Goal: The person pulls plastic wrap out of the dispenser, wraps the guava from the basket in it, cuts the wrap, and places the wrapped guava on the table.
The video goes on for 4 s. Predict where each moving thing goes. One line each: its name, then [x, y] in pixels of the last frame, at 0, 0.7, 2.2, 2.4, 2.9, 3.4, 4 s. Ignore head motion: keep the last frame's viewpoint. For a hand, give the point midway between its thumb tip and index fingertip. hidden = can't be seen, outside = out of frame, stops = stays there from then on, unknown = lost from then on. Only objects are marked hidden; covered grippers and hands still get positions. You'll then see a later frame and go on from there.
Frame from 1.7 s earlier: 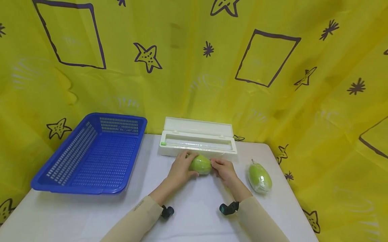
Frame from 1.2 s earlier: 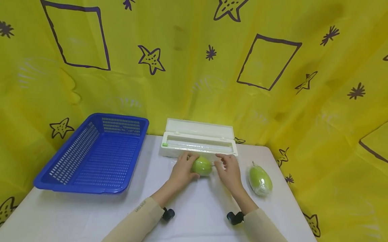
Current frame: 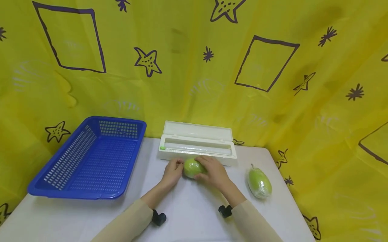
left hand: [186, 164] [196, 164] [195, 161] [196, 162] stops

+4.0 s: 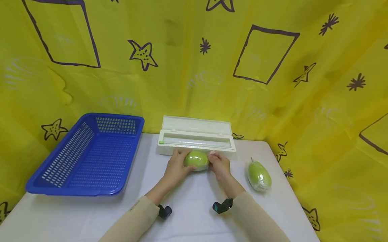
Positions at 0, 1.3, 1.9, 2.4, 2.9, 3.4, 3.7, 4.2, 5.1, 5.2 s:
green guava: [196, 161] [192, 162] [192, 161] [189, 163] [185, 164] stops
right hand: [211, 155] [204, 164] [200, 162] [198, 161] [166, 142] [168, 142] [176, 143] [176, 145] stops

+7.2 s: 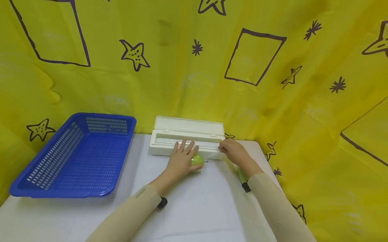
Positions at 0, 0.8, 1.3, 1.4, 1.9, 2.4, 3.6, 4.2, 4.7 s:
green guava: [193, 161] [162, 168] [159, 178] [166, 178] [183, 173] [182, 167] [184, 173] [186, 176] [181, 177]
clear plastic wrap sheet: [196, 159] [171, 166] [168, 176] [172, 177] [186, 172] [185, 166] [185, 173] [188, 176] [181, 176]
left hand: [203, 158] [169, 166] [168, 178] [174, 179] [191, 172] [191, 162] [195, 172] [197, 176] [181, 154]
right hand: [225, 151] [223, 150] [227, 145] [229, 146] [203, 166] [190, 170] [193, 172] [197, 179] [191, 175]

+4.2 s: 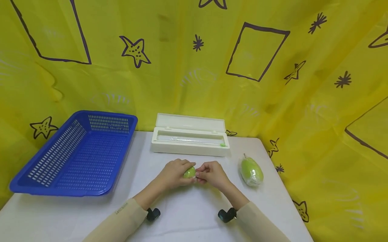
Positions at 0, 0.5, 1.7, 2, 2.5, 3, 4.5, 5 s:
green guava: [187, 173] [181, 173] [181, 174] [182, 176] [184, 180] [183, 182] [207, 174] [226, 174]
clear plastic wrap sheet: [190, 173] [182, 173] [183, 174] [184, 177] [185, 181] [183, 184] [206, 177] [226, 177]
left hand: [199, 173] [182, 151] [184, 160] [186, 160] [188, 165] [185, 167] [208, 169] [224, 173]
right hand: [199, 176] [193, 172] [182, 173] [188, 179] [186, 180] [189, 176] [219, 168] [232, 164]

